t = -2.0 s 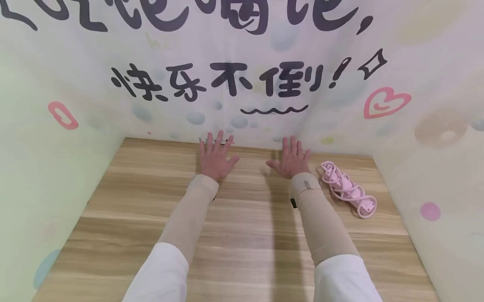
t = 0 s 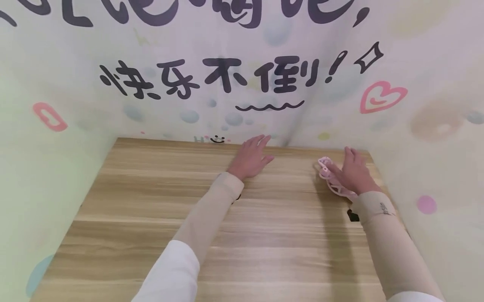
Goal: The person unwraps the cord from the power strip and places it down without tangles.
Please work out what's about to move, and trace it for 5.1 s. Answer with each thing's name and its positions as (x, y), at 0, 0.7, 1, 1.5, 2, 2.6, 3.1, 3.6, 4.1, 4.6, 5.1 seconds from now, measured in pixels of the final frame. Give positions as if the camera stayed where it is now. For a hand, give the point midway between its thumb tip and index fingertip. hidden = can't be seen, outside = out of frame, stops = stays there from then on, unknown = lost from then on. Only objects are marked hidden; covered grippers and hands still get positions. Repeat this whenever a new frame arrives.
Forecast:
pink power strip with cord: (334, 179) (334, 179) (334, 179) (351, 172) (354, 169) (355, 169) (340, 170) (320, 168) (292, 170) (261, 173) (253, 174)
left hand: (271, 146) (302, 160) (313, 166) (321, 166) (321, 167) (320, 166) (308, 166) (288, 164) (262, 167) (236, 171) (228, 172)
right hand: (336, 155) (362, 180) (364, 189) (361, 199) (359, 199) (355, 196) (344, 192) (325, 182) (302, 175) (278, 173) (265, 177)

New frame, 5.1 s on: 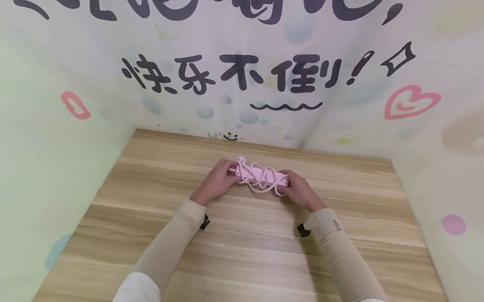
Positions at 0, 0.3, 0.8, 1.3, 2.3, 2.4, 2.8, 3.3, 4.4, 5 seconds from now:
pink power strip with cord: (262, 175) (262, 175) (267, 160) (271, 158) (269, 158) stops
left hand: (239, 171) (239, 170) (241, 157) (241, 155) (244, 157) (244, 156) (242, 156) stops
right hand: (277, 179) (277, 178) (283, 165) (290, 161) (297, 156) (299, 154) (310, 152) (289, 167) (294, 161) (317, 150)

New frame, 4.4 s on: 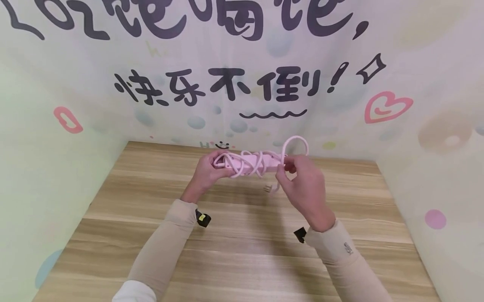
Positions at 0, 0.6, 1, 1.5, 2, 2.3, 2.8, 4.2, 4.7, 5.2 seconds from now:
left hand: (233, 163) (230, 163) (227, 162) (224, 161) stops
right hand: (281, 164) (301, 153) (318, 151) (324, 158) (319, 167) (314, 169) (315, 170) (281, 170) stops

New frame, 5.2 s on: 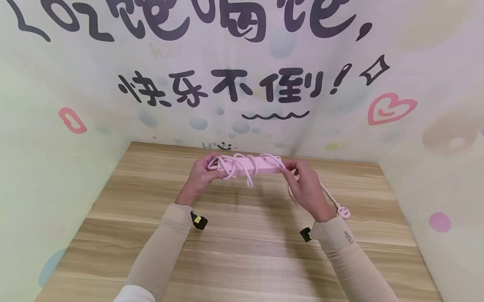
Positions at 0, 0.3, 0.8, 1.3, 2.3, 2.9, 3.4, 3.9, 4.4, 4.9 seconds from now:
right hand: (281, 169) (284, 165) (286, 161) (288, 159) (288, 169) (286, 179) (284, 187) (282, 193) (282, 192) (286, 183)

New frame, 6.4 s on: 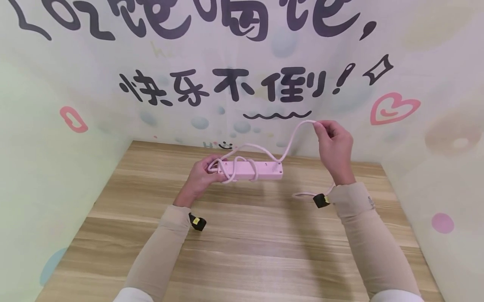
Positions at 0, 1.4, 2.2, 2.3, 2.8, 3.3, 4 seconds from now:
right hand: (313, 125) (308, 164) (291, 185) (291, 184) (290, 169) (274, 175) (277, 175)

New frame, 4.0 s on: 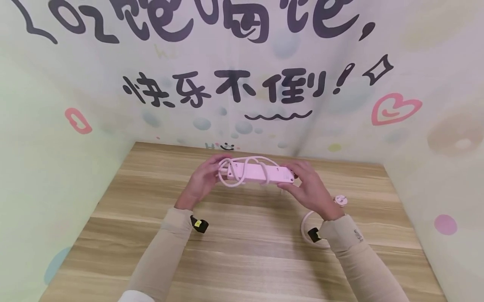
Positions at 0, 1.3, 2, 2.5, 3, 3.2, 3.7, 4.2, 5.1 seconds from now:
pink power strip with cord: (259, 173) (258, 183) (261, 182) (263, 184) (264, 184) (265, 183) (273, 182) (279, 180) (272, 199)
left hand: (227, 162) (244, 165) (242, 158) (243, 162) (241, 164) (240, 162) (236, 161) (228, 160) (229, 161)
right hand: (279, 176) (277, 185) (280, 184) (282, 186) (283, 186) (284, 186) (292, 186) (298, 186) (291, 200)

